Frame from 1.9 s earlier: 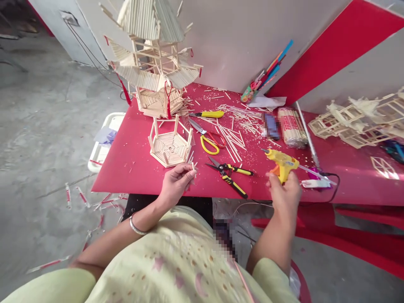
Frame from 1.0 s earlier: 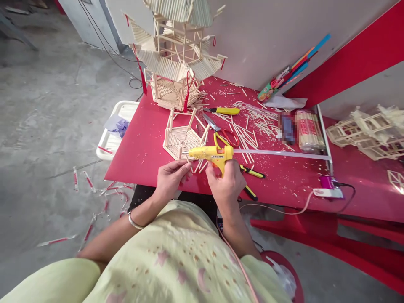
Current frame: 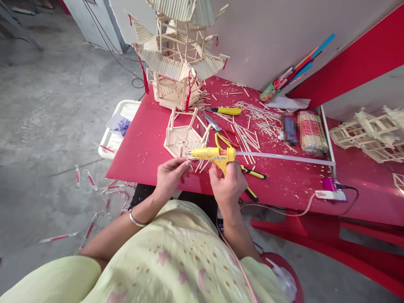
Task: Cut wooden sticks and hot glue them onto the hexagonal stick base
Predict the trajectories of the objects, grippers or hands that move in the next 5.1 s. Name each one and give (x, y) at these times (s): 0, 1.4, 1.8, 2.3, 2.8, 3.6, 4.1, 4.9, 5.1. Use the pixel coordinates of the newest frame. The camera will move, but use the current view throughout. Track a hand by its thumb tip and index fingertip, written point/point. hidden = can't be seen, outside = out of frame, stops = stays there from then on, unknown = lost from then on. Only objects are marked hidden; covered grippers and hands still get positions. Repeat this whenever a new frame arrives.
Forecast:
yellow hot glue gun: (218, 157) (227, 164) (233, 172) (232, 172) (271, 164) (271, 168) stops
short wooden stick: (189, 161) (192, 160) (197, 165) (197, 165) (195, 165) (203, 164) (202, 161) (189, 161) (190, 157)
left hand: (190, 162)/(191, 163) (190, 161)/(188, 161) (195, 162)/(192, 160) (196, 163)/(192, 162) (196, 165)/(193, 165) (201, 164)/(198, 165) (200, 163)/(199, 164) (173, 163)/(170, 157) (176, 160)/(173, 148)
right hand: (216, 164)/(224, 159) (225, 171)/(231, 170) (231, 179)/(235, 179) (230, 181)/(235, 180) (269, 168)/(279, 170) (202, 168)/(196, 174) (203, 164)/(198, 169) (196, 158)/(196, 169) (196, 153)/(196, 162)

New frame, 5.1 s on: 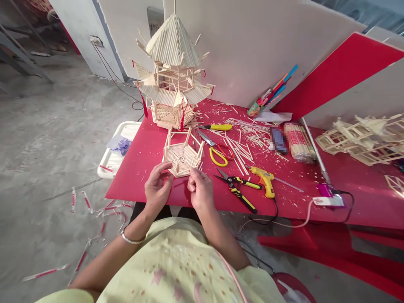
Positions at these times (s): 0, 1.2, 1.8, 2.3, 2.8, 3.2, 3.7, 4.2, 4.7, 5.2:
left hand: (173, 176)/(170, 165) (180, 171)/(178, 163) (180, 172)/(177, 166) (181, 172)/(179, 167) (180, 172)/(179, 167) (181, 172)/(180, 168) (181, 172)/(181, 168) stops

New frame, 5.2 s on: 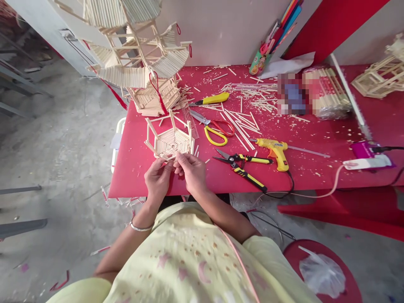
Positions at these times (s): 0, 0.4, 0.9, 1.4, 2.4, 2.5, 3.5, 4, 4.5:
left hand: (172, 163)/(172, 156) (172, 163)/(171, 157) (171, 163)/(171, 157) (171, 163)/(171, 156) (171, 163)/(171, 157) (171, 163)/(171, 157) (173, 163)/(171, 157) (171, 166)/(167, 158) (172, 174)/(171, 164)
right hand: (178, 152)/(176, 161) (180, 152)/(178, 163) (179, 152)/(176, 164) (178, 153)/(175, 162) (177, 152)/(175, 162) (178, 152)/(176, 162) (177, 153)/(175, 161) (190, 176)/(187, 175) (203, 170)/(202, 167)

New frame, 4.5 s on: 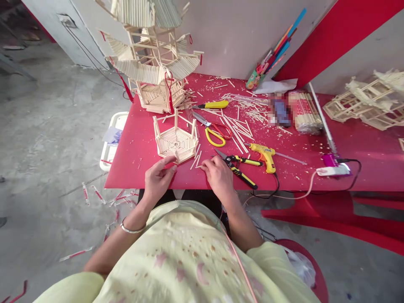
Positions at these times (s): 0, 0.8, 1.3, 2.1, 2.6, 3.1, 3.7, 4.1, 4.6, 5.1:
short wooden stick: (201, 167) (185, 167) (185, 163) (180, 155) (180, 153) (180, 153) (180, 152) (180, 152) (180, 152) (192, 154)
left hand: (175, 167)/(173, 158) (158, 159)/(156, 157) (167, 159)/(168, 154) (179, 159)/(177, 152) (175, 155)/(175, 153) stops
right hand: (202, 166)/(201, 164) (179, 172)/(180, 173) (183, 165)/(184, 165) (186, 147)/(186, 153) (185, 144)/(184, 151) (185, 145)/(183, 151) (185, 145)/(184, 151) (185, 145)/(184, 151) (185, 145)/(184, 152) (186, 155)/(184, 160)

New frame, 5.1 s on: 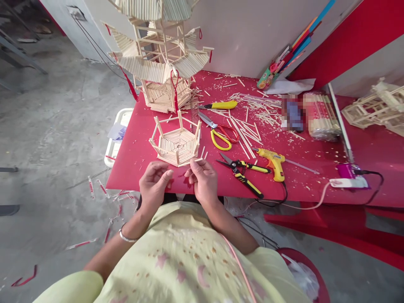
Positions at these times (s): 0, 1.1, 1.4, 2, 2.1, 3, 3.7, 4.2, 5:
short wooden stick: (198, 160) (201, 173) (203, 170) (212, 169) (213, 169) (219, 168) (221, 163) (209, 168) (213, 171)
black and yellow snips: (241, 169) (241, 170) (243, 177) (232, 179) (232, 179) (233, 177) (240, 164) (219, 137) (221, 139)
right hand: (191, 161)/(189, 165) (249, 185)/(252, 162) (251, 189)/(250, 173) (241, 194)/(237, 174) (242, 194)/(237, 174) (240, 191)/(235, 174) (241, 175)/(245, 164) (220, 146)/(230, 132) (275, 168)/(280, 164)

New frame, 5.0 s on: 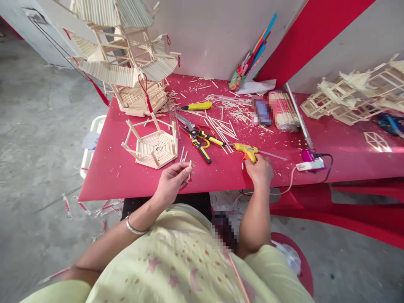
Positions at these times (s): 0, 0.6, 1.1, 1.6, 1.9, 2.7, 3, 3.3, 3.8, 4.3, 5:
short wooden stick: (190, 168) (191, 169) (188, 170) (186, 170) (184, 171) (162, 165) (161, 160) (161, 158) (161, 156) (176, 162) (180, 168)
left hand: (192, 167)/(191, 168) (193, 167)/(193, 170) (189, 170)/(191, 173) (189, 169)/(189, 174) (183, 164)/(183, 168) (159, 171)/(148, 167) (163, 165)/(158, 157) (160, 161)/(157, 157) (158, 159)/(156, 157) (165, 173)/(168, 178) (180, 164)/(183, 164)
right hand: (250, 160)/(254, 156) (215, 162)/(212, 159) (192, 166)/(187, 168) (190, 165)/(187, 168) (193, 163)/(189, 162) (168, 153)/(168, 160) (166, 151)/(168, 158) (166, 149)/(169, 158) (166, 149)/(168, 158) (177, 163)/(177, 162) (204, 154)/(212, 135)

